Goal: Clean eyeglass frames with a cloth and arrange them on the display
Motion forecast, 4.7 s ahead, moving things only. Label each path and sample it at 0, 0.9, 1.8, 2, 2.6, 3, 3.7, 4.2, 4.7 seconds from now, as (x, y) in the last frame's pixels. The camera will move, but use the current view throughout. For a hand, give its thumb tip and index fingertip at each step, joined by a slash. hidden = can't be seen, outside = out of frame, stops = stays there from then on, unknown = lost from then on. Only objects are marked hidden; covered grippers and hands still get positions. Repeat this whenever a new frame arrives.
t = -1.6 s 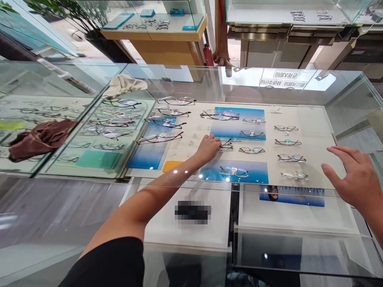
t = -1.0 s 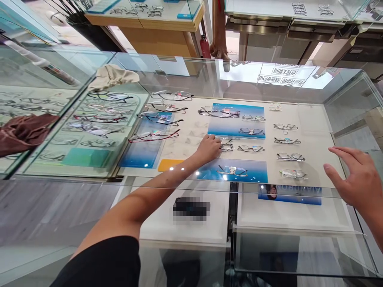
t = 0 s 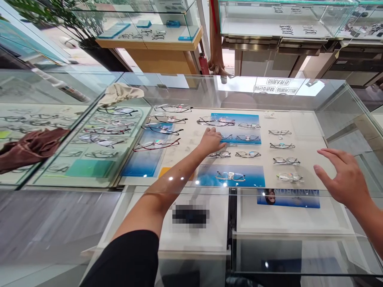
dark purple eyeglasses: (216, 122) (216, 122) (216, 122) (216, 122) (216, 122) (216, 122) (227, 163) (217, 192) (220, 126)
left hand: (225, 143)/(220, 143) (222, 143)/(207, 127) (221, 143)/(209, 135) (221, 143)/(209, 135) (213, 219)/(208, 223) (216, 130)/(215, 129) (216, 184)/(222, 163) (216, 204)/(221, 190) (220, 134)/(223, 127)
right hand: (316, 164)/(317, 151) (315, 164)/(316, 151) (315, 164)/(316, 151) (315, 164)/(315, 151) (312, 161)/(312, 149) (309, 156)/(308, 146) (306, 155)/(306, 144) (309, 157)/(307, 145) (311, 160)/(310, 148)

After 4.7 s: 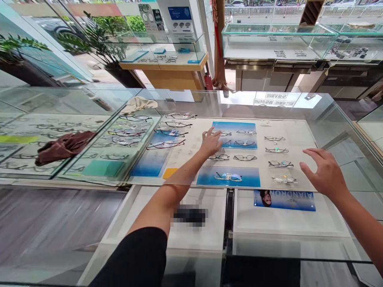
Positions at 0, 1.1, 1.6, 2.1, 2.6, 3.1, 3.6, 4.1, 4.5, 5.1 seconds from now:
red-rimmed eyeglasses: (166, 144) (166, 144) (166, 144) (166, 144) (166, 144) (160, 136) (113, 229) (180, 151) (185, 160) (186, 163)
black thin-rimmed eyeglasses: (171, 133) (171, 133) (171, 133) (171, 133) (171, 133) (170, 129) (124, 218) (187, 146) (190, 155) (193, 153)
left hand: (221, 141)/(223, 134) (218, 160)/(217, 162) (194, 229)/(184, 229) (132, 189)/(129, 192) (104, 147)/(90, 134) (99, 140)/(89, 133) (102, 136)/(91, 131) stops
right hand: (301, 161)/(300, 151) (307, 164)/(306, 155) (311, 162)/(317, 150) unknown

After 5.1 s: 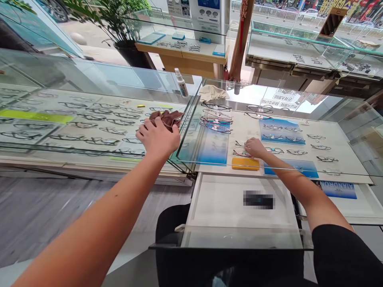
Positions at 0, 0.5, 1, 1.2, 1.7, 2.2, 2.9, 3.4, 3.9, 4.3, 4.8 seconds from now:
brown thin-rimmed eyeglasses: (257, 115) (257, 115) (257, 115) (257, 115) (257, 115) (258, 113) (242, 201) (241, 137) (241, 126) (240, 132) (241, 130)
dark metal eyeglasses: (260, 109) (260, 109) (260, 109) (260, 109) (260, 109) (259, 108) (242, 195) (242, 133) (241, 123) (241, 129) (242, 127)
right hand: (245, 147)/(245, 150) (244, 143)/(244, 146) (239, 185)/(241, 186) (237, 211)/(242, 213) (260, 115)/(260, 112) (263, 112)/(260, 116) (252, 190)/(251, 193) (248, 136)/(245, 137) (246, 127)/(243, 127) (245, 133)/(243, 134) (245, 132)/(243, 129)

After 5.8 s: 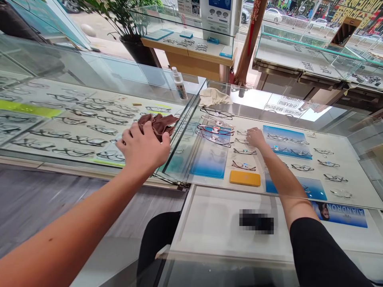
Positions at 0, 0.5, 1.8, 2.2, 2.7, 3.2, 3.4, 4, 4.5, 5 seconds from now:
pink-purple eyeglasses: (215, 140) (215, 140) (215, 140) (215, 140) (214, 128) (194, 228) (206, 202) (206, 163) (204, 166) (207, 170)
burgundy eyeglasses: (216, 131) (216, 131) (216, 131) (216, 131) (214, 123) (193, 219) (207, 197) (207, 159) stops
left hand: (164, 133)/(147, 123) (164, 133)/(147, 123) (168, 131)/(160, 119) (162, 126)/(143, 113) (163, 128)/(147, 116) stops
right hand: (248, 136)/(245, 137) (247, 134)/(245, 133) (224, 212)/(226, 215) (224, 138)/(227, 143) (221, 129)/(222, 132) (213, 209)/(212, 214) (218, 195)/(217, 196) (213, 160)/(214, 160) (210, 166)/(212, 165) (211, 161)/(213, 162)

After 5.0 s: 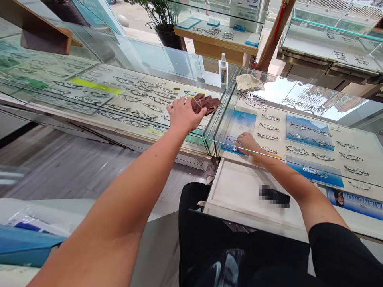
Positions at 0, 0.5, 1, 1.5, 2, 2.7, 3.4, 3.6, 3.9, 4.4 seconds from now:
silver thin-rimmed eyeglasses: (251, 104) (251, 104) (251, 104) (251, 104) (248, 99) (232, 121) (243, 135) (244, 115) (239, 120) (236, 127)
navy-rimmed eyeglasses: (253, 98) (253, 98) (253, 98) (253, 98) (249, 95) (234, 116) (245, 131) (246, 111) (240, 116) (238, 123)
right hand: (235, 143)/(236, 144) (236, 140)/(237, 141) (228, 181)/(230, 184) (250, 104)/(252, 101) (250, 104)/(252, 103) (240, 124)/(242, 127) (249, 135)/(248, 138) (249, 118)/(247, 120) (243, 120)/(241, 123) (240, 128)/(239, 130)

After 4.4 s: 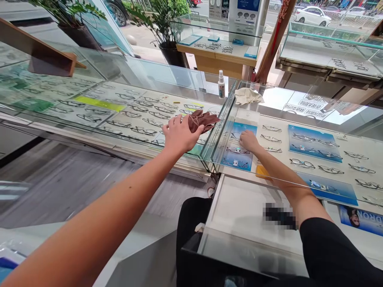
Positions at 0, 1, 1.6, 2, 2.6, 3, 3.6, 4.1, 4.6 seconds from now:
right hand: (241, 140)/(240, 141) (240, 130)/(241, 136) (244, 129)/(242, 131) (246, 131)/(242, 128) (240, 139)/(239, 141) (239, 140)/(239, 141) (235, 150)/(240, 150) (235, 150)/(239, 150) (240, 172)/(233, 171)

